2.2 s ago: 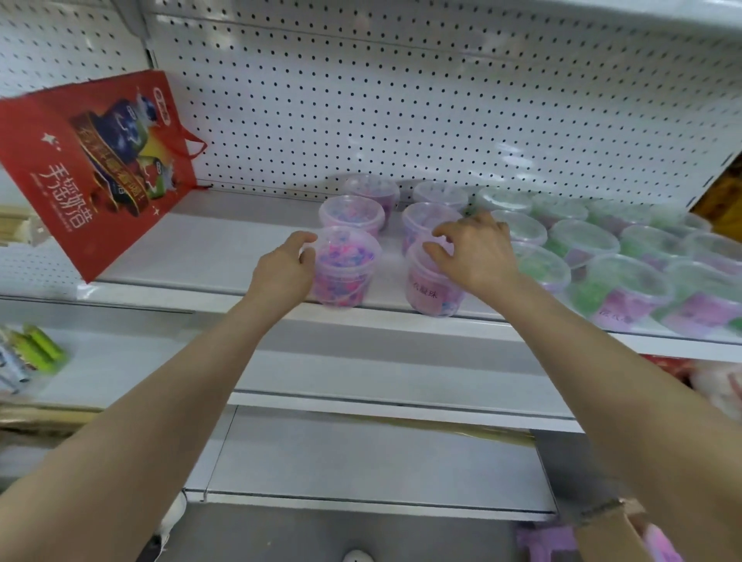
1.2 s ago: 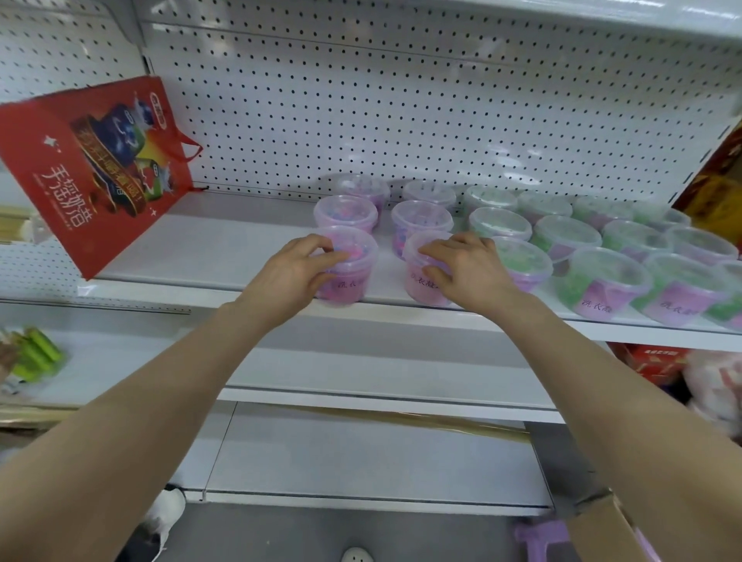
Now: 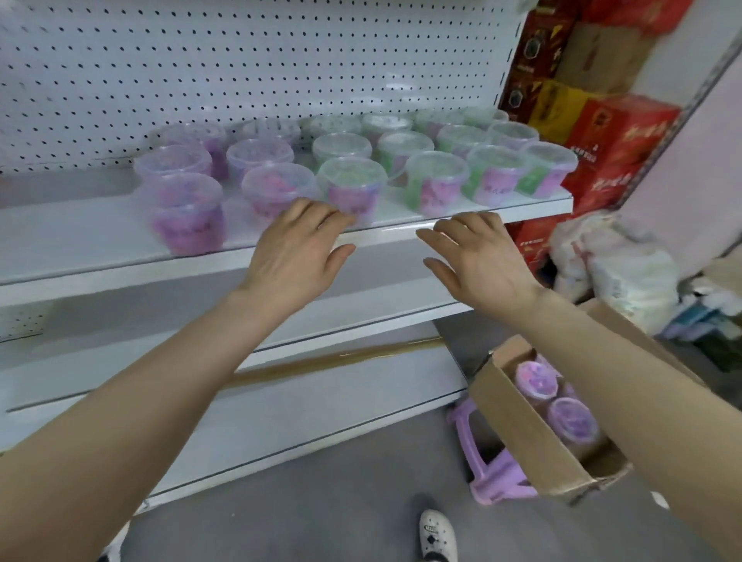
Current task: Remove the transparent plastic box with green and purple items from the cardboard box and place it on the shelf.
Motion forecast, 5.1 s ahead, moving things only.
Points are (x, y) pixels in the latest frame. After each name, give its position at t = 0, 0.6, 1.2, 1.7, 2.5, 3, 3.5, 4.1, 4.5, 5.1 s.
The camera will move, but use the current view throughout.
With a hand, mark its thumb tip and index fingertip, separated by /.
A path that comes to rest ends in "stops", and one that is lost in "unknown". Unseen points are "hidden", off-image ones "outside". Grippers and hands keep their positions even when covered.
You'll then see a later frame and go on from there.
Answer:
clear tub of pink and purple pods: (536, 381) (536, 381) (536, 381) (537, 384) (529, 364) (375, 351) (173, 341) (51, 257) (74, 232) (87, 229)
clear tub of pink and purple pods: (573, 423) (573, 423) (573, 423) (573, 422) (612, 359) (492, 308) (250, 244) (66, 148) (92, 156) (101, 152)
left hand: (347, 245)/(345, 219) (565, 326)/(567, 314) (542, 380)/(540, 367) (527, 373)/(521, 373) (516, 339)/(515, 336) (354, 325)/(352, 326) (66, 326)/(92, 321) outside outside (32, 175)/(18, 182)
right hand: (430, 257)/(428, 232) (628, 351)/(622, 342) (607, 423)/(606, 421) (594, 422)/(590, 425) (648, 359)/(642, 367) (536, 293)/(543, 313) (298, 207)/(260, 191) (96, 119)/(75, 114) (122, 151)/(117, 150) (109, 152)/(109, 143)

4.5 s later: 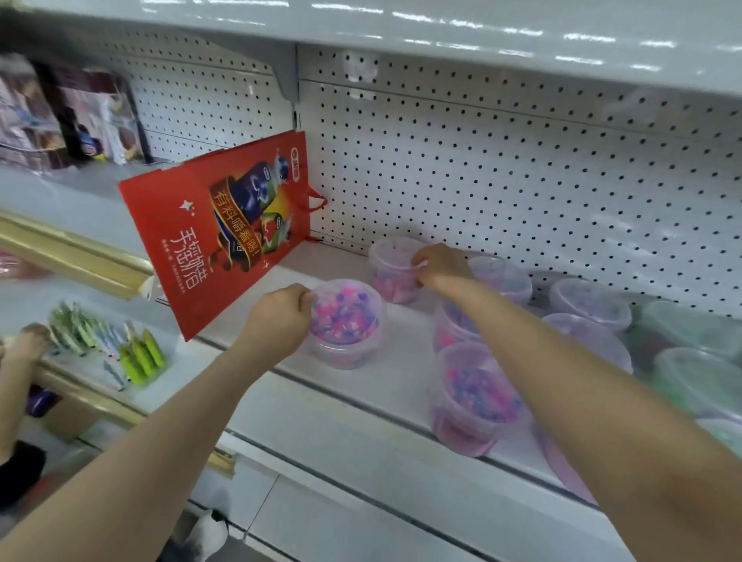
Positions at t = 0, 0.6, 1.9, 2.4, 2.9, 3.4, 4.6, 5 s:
clear tub of pink and purple pods: (344, 322) (355, 322) (391, 300) (380, 277) stops
clear tub of pink and purple pods: (398, 269) (404, 264) (411, 255) stops
left hand: (308, 288)/(308, 300) (360, 303)/(341, 289) (371, 317)/(395, 294) (431, 373)/(431, 337) outside outside outside outside
right hand: (426, 277)/(420, 270) (412, 270)/(415, 258) (472, 302)/(476, 297) (537, 386)/(543, 355) outside unknown

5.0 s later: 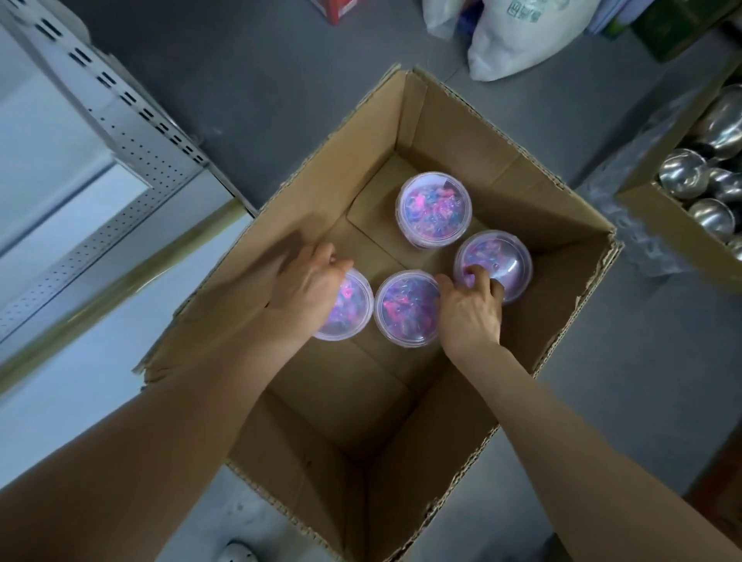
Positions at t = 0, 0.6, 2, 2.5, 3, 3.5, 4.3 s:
clear tub of pink and purple pods: (342, 304) (267, 411) hidden hidden hidden hidden hidden
clear tub of pink and purple pods: (410, 308) (396, 335) hidden hidden hidden hidden hidden
left hand: (317, 288)/(339, 271) (210, 384)/(226, 346) unknown
right hand: (446, 300)/(443, 281) (450, 336)/(454, 323) unknown

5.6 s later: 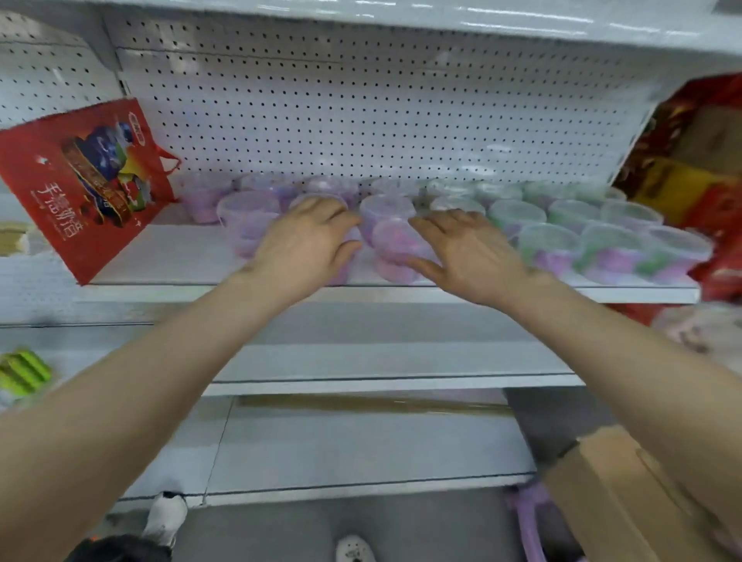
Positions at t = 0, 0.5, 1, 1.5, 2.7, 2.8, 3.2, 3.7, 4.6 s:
clear tub of pink and purple pods: hidden hidden (728, 488) (728, 488) (694, 499) (692, 498) (613, 487) (343, 454) (134, 277)
clear tub of pink and purple pods: hidden hidden outside outside outside outside (687, 494) (463, 411) (174, 211)
left hand: (355, 243)/(352, 228) (620, 391)/(622, 363) outside (730, 509)/(730, 486) (674, 476)/(670, 458) (668, 473)/(669, 455) (581, 458)/(590, 436) (296, 428)/(314, 390) (70, 266)/(90, 240)
right hand: (412, 260)/(421, 230) (690, 424)/(692, 388) outside outside outside outside (739, 482)/(725, 479) (499, 378)/(490, 383) (208, 184)/(184, 179)

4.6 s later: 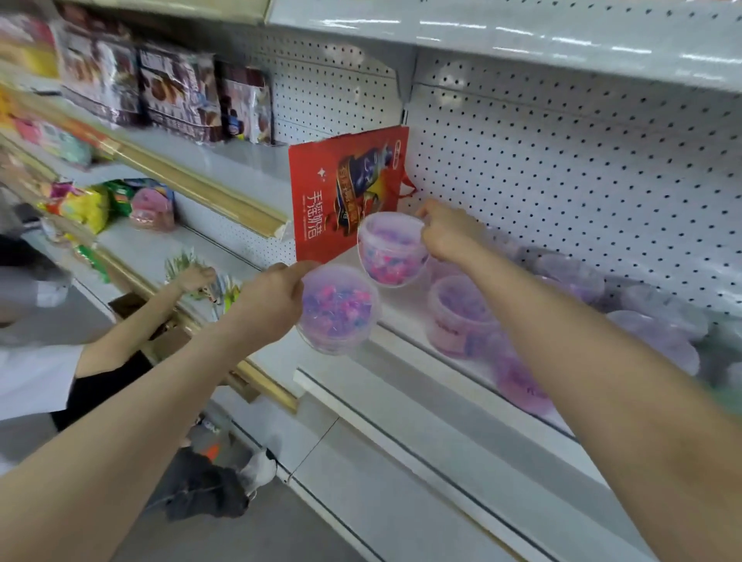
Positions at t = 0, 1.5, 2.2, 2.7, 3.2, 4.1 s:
clear tub of pink and purple pods: (430, 219) (430, 219) (430, 219) (430, 219) (430, 219) (444, 226)
clear tub of pink and purple pods: (336, 307) (378, 278) (368, 272) (369, 267) (374, 271) (367, 275)
clear tub of pink and purple pods: (393, 248) (392, 241) (398, 244) (408, 245) (401, 239) (409, 251)
left hand: (296, 276)/(320, 256) (389, 291)/(378, 261) (357, 286)/(377, 263) (376, 277)/(378, 252) (367, 275)/(376, 258) (440, 217)/(442, 218)
right hand: (437, 234)/(417, 219) (407, 250)/(400, 235) (409, 250)/(404, 235) (423, 253)/(411, 240) (406, 248)/(404, 244) (480, 238)/(496, 235)

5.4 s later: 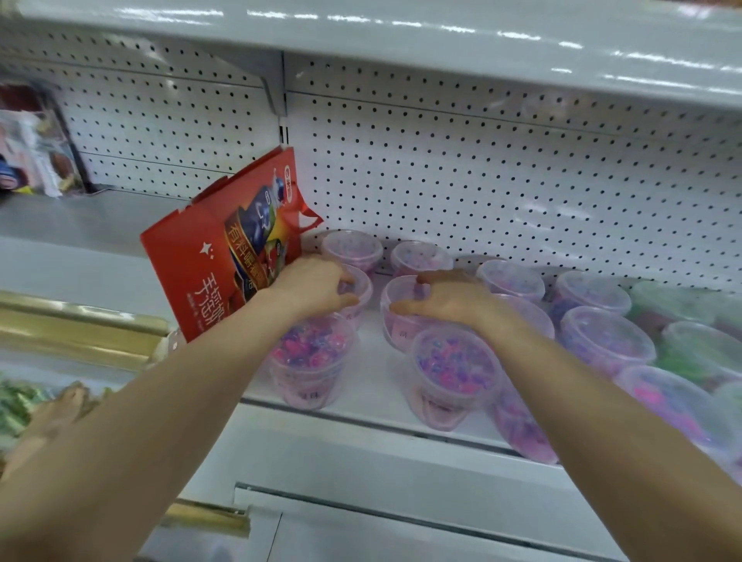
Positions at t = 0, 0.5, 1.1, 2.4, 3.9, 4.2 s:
clear tub of pink and purple pods: (408, 311) (410, 313) (415, 323) (438, 308) (444, 308) (444, 309)
clear tub of pink and purple pods: (451, 374) (451, 374) (425, 374) (404, 375) stops
clear tub of pink and purple pods: (310, 357) (310, 357) (316, 359) (300, 339) stops
clear tub of pink and purple pods: (348, 291) (343, 291) (331, 288) stops
clear tub of pink and purple pods: (524, 319) (524, 319) (524, 319) (524, 319) (504, 329) (504, 327)
left hand: (357, 296)/(351, 290) (330, 289)/(344, 279) (300, 394)/(315, 348) (441, 280)/(433, 276) (430, 307)/(439, 309) (431, 314)/(435, 311)
right hand: (387, 306)/(423, 306) (418, 297)/(430, 287) (405, 389)/(415, 357) (516, 287)/(519, 275) (498, 337)/(510, 326) (488, 324)/(512, 313)

